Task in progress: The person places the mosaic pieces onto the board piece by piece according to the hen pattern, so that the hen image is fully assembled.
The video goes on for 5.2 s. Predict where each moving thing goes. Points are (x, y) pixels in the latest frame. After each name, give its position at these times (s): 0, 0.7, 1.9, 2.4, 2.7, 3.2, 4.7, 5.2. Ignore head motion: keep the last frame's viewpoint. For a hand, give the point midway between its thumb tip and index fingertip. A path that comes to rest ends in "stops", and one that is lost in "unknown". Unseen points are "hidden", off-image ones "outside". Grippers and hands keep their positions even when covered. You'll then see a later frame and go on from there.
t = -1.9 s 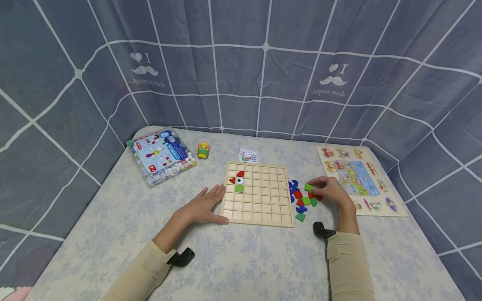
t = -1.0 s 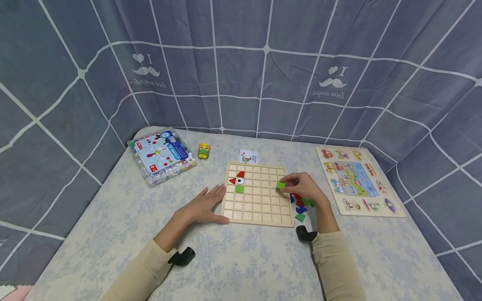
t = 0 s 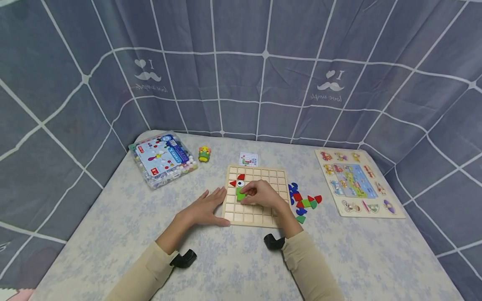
right hand: (238, 198) (236, 200) (247, 196) (274, 192) (287, 195) (308, 202) (312, 206) (312, 206)

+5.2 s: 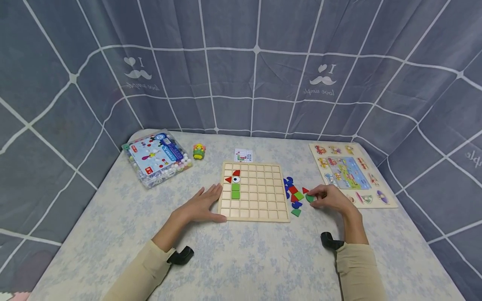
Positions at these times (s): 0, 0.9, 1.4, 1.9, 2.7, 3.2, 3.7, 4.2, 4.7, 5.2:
dark green quarter-circle tile: (310, 198) (269, 198) (246, 201) (234, 203) stops
right hand: (307, 200) (265, 200) (242, 204) (230, 207) (232, 207) (232, 206) (231, 206) (254, 199) (285, 197) (297, 196)

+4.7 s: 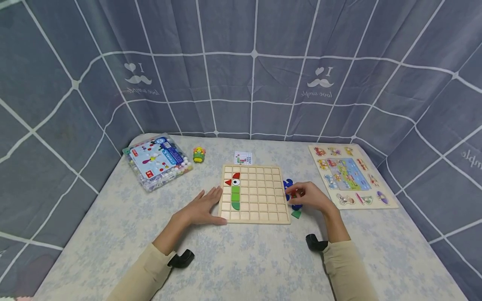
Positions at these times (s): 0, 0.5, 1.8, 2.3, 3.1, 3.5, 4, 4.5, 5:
light green square tile: (299, 197) (299, 197) (301, 198) (301, 197) (296, 195) (289, 197) (279, 198) (269, 200) (255, 200)
right hand: (285, 198) (297, 198) (300, 200) (299, 198) (295, 198) (288, 199) (278, 199) (268, 202) (253, 202)

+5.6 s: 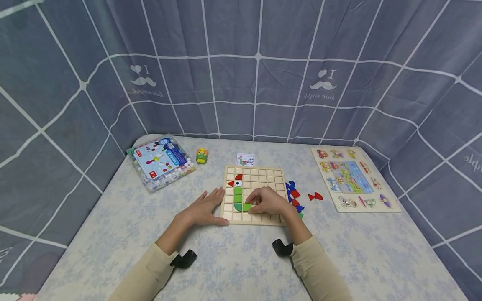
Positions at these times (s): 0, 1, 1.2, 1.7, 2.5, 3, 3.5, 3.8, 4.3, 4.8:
right hand: (245, 209) (245, 209) (246, 209) (253, 204) (280, 199) (296, 196) (305, 197) (301, 197) (305, 199) (305, 200)

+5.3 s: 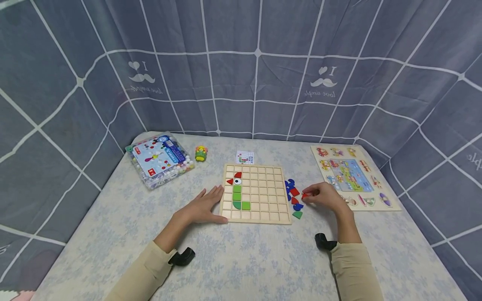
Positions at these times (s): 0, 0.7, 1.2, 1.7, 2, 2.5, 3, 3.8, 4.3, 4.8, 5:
red triangle tile: (306, 195) (271, 198) (248, 213) stops
right hand: (301, 197) (266, 201) (244, 215) (241, 218) (242, 219) (242, 219) (251, 214) (291, 215) (293, 210) stops

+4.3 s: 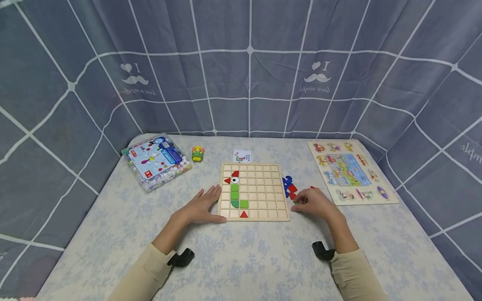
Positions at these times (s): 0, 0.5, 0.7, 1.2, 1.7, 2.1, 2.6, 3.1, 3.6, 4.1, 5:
dark green quarter-circle tile: (297, 208) (297, 206) (297, 207) (298, 208) (297, 209) (295, 208) (281, 203) (265, 198) (253, 203) stops
right hand: (290, 207) (291, 210) (292, 210) (294, 210) (294, 211) (293, 210) (278, 205) (263, 200) (251, 204) (250, 207) (247, 206)

